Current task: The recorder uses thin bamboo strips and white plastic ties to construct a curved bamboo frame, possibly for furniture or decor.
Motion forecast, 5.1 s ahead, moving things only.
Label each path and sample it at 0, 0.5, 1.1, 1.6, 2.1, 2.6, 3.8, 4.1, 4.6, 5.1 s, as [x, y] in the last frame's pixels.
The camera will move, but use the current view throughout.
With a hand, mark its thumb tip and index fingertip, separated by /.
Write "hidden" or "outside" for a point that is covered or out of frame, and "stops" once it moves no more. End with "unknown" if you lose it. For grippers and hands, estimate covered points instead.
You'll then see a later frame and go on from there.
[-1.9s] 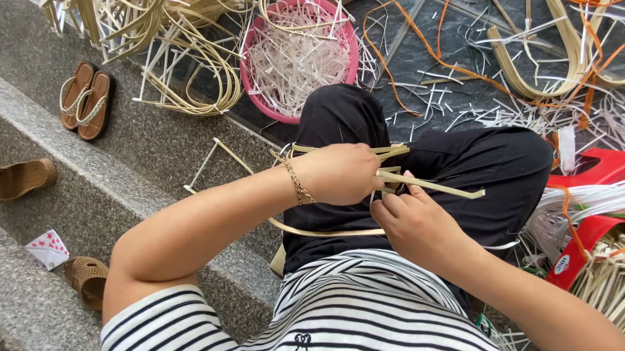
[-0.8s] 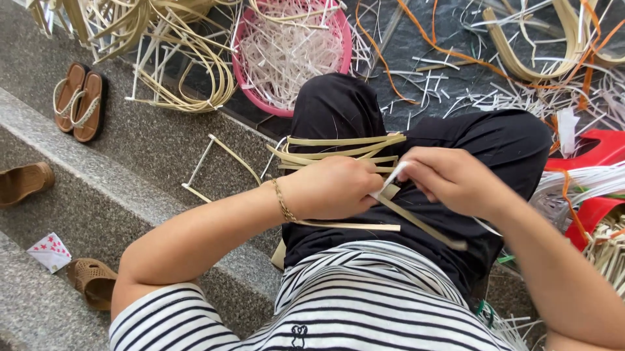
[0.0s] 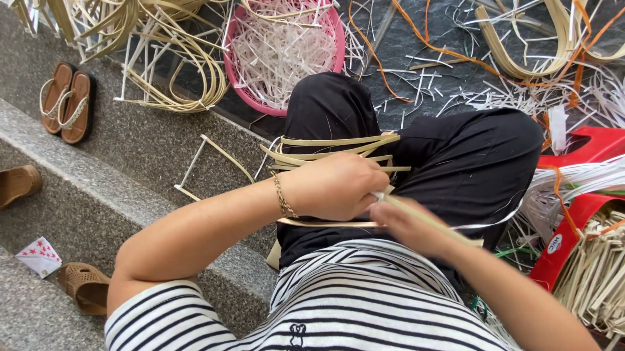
curved bamboo frame with crosspiece: [361, 200] [364, 201] [350, 194] [385, 209] [374, 209] [356, 198] [349, 195] [343, 190] [339, 193] [329, 183]
white plastic tie: [381, 200] [389, 180] [392, 206] [388, 203] [436, 212] [401, 180] [390, 208] [386, 215] [387, 214] [399, 183]
left hand: [373, 200]/[374, 196] [370, 210]/[365, 199] [367, 186]/[360, 187] [384, 216]/[376, 205] [383, 222]/[370, 211] [383, 212]/[375, 200] [382, 211]/[374, 205] [381, 198]/[370, 195] [386, 210]/[378, 204] [383, 211]/[373, 200]
right hand: [374, 216]/[372, 223] [390, 179]/[383, 189] [409, 219]/[400, 215] [389, 196]/[383, 214] [399, 198]/[407, 212] [406, 179]/[398, 188] [392, 215]/[382, 214] [397, 245]/[380, 232] [386, 229]/[371, 229] [395, 190]/[386, 194]

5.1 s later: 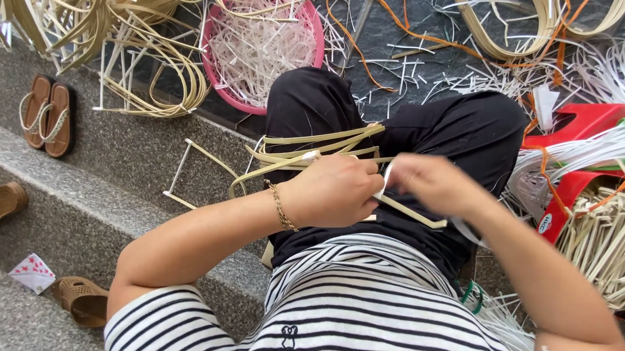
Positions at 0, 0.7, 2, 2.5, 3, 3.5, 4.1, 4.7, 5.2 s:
curved bamboo frame with crosspiece: [317, 180] [310, 179] [305, 178] [299, 173] [301, 173] [301, 174] [297, 169] stops
white plastic tie: [389, 175] [376, 206] [388, 182] [399, 182] [377, 210] [383, 206] [401, 187] [379, 208] [391, 183]
left hand: [373, 205]/[363, 194] [370, 199]/[366, 198] [372, 210]/[362, 202] [367, 195]/[359, 194] [370, 197]/[363, 194] [375, 206]/[370, 205] [368, 199]/[361, 195] [375, 207]/[369, 206] [373, 204]/[361, 202]
right hand: [385, 183]/[377, 187] [374, 227]/[362, 231] [389, 187]/[382, 191] [405, 189]/[401, 196] [390, 232]/[375, 229] [379, 226]/[368, 225] [405, 193]/[401, 200] [382, 223]/[373, 226] [393, 192]/[389, 202]

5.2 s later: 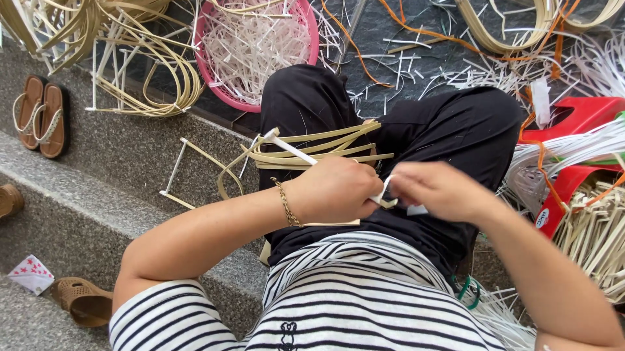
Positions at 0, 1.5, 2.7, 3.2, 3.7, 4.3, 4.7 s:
curved bamboo frame with crosspiece: [291, 168] [304, 174] [307, 182] [282, 168] [290, 193] [291, 198] [292, 198]
white plastic tie: [389, 181] [327, 86] [330, 110] [260, 185] [319, 119] [352, 130] [353, 177]
left hand: [371, 203]/[359, 201] [359, 133]/[365, 127] [356, 161]/[368, 150] [336, 189]/[336, 177] [346, 184]/[347, 182] [343, 158]/[341, 154] [340, 163]/[343, 151]
right hand: [391, 190]/[386, 200] [368, 171]/[357, 163] [367, 176]/[358, 162] [360, 185]/[352, 173] [351, 161]/[340, 148] [336, 165]/[341, 162] [349, 201]/[335, 182]

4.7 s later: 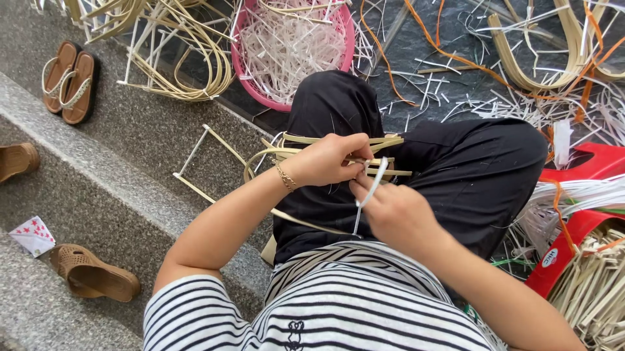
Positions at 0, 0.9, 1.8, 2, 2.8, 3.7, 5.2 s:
white plastic tie: [374, 183] [427, 174] [417, 150] [390, 199] [423, 163] [396, 164] [394, 161]
left hand: [362, 168]/[365, 157] [386, 167]/[392, 154] [386, 174]/[384, 170] [387, 181]/[387, 170] [385, 188]/[380, 182] [387, 186]/[384, 176] [386, 176]/[378, 170]
right hand: [365, 206]/[355, 185] [398, 197]/[395, 190] [402, 178]/[407, 176] [395, 212]/[392, 203] [439, 157]/[418, 145] [411, 153]/[405, 139] [391, 153]/[389, 152]

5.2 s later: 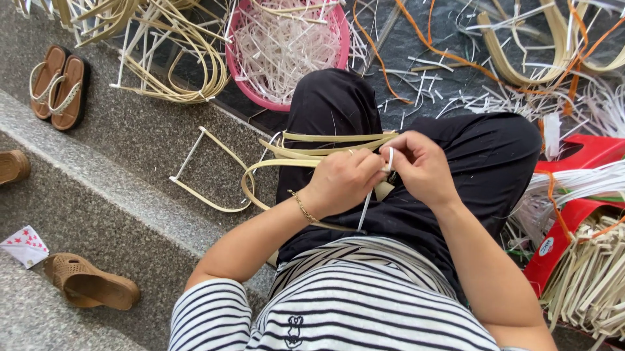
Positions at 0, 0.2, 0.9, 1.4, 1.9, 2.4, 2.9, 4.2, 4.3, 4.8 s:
curved bamboo frame with crosspiece: [311, 193] [310, 199] [301, 195] [417, 151] [482, 112] [491, 116] [488, 115] [209, 173] stops
white plastic tie: [391, 159] [373, 177] [364, 184] [458, 144] [461, 83] [502, 134] [477, 121] hidden hidden hidden
green-handled scissors: hidden hidden hidden hidden [461, 275] [468, 225] [464, 218] hidden hidden hidden
long thin bamboo strip: hidden hidden hidden hidden hidden hidden hidden [314, 142] [328, 147] [258, 67]
left hand: [384, 174]/[375, 168] [370, 178]/[378, 167] [357, 160]/[367, 156] [429, 113]/[456, 83] [416, 81]/[421, 53] [453, 165]/[453, 151] [430, 163]/[428, 151] [247, 125]/[240, 113] [304, 129]/[299, 115] [223, 139]/[226, 120]
right hand: [388, 151]/[385, 151] [383, 175]/[375, 168] [362, 209]/[374, 214] [453, 301]/[476, 278] [454, 295]/[479, 281] [458, 260]/[487, 216] [445, 254]/[478, 208] unknown

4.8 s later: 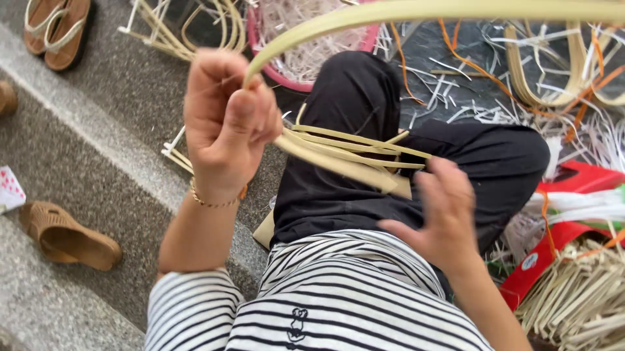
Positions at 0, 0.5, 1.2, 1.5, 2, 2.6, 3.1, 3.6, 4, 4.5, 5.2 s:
long thin bamboo strip: [293, 37] [299, 197] [316, 204] [313, 199] [303, 172] [285, 172] [290, 170] [290, 195] [298, 197] [288, 172] [293, 168]
short bamboo strip with bent ends: hidden hidden outside outside [525, 200] [411, 197] [499, 151] [479, 211] [424, 221] [408, 222] [417, 217]
left hand: [249, 110]/[252, 90] [347, 111]/[357, 79] [397, 157]/[407, 136] [397, 153]/[408, 126] [415, 165]/[421, 148] [403, 195]/[412, 181] [430, 213]/[417, 192] [371, 118]/[386, 106] [394, 130]/[404, 119] [423, 193]/[429, 188] [426, 199]/[427, 194]
right hand: [390, 220]/[422, 175] [368, 235]/[361, 219] [617, 296]/[615, 297] outside/[621, 340] [535, 235]/[527, 221] [414, 203]/[395, 196] [520, 136]/[516, 132] [507, 196]/[487, 196] [426, 209]/[417, 221] [407, 208]/[401, 220] [432, 202]/[436, 191]

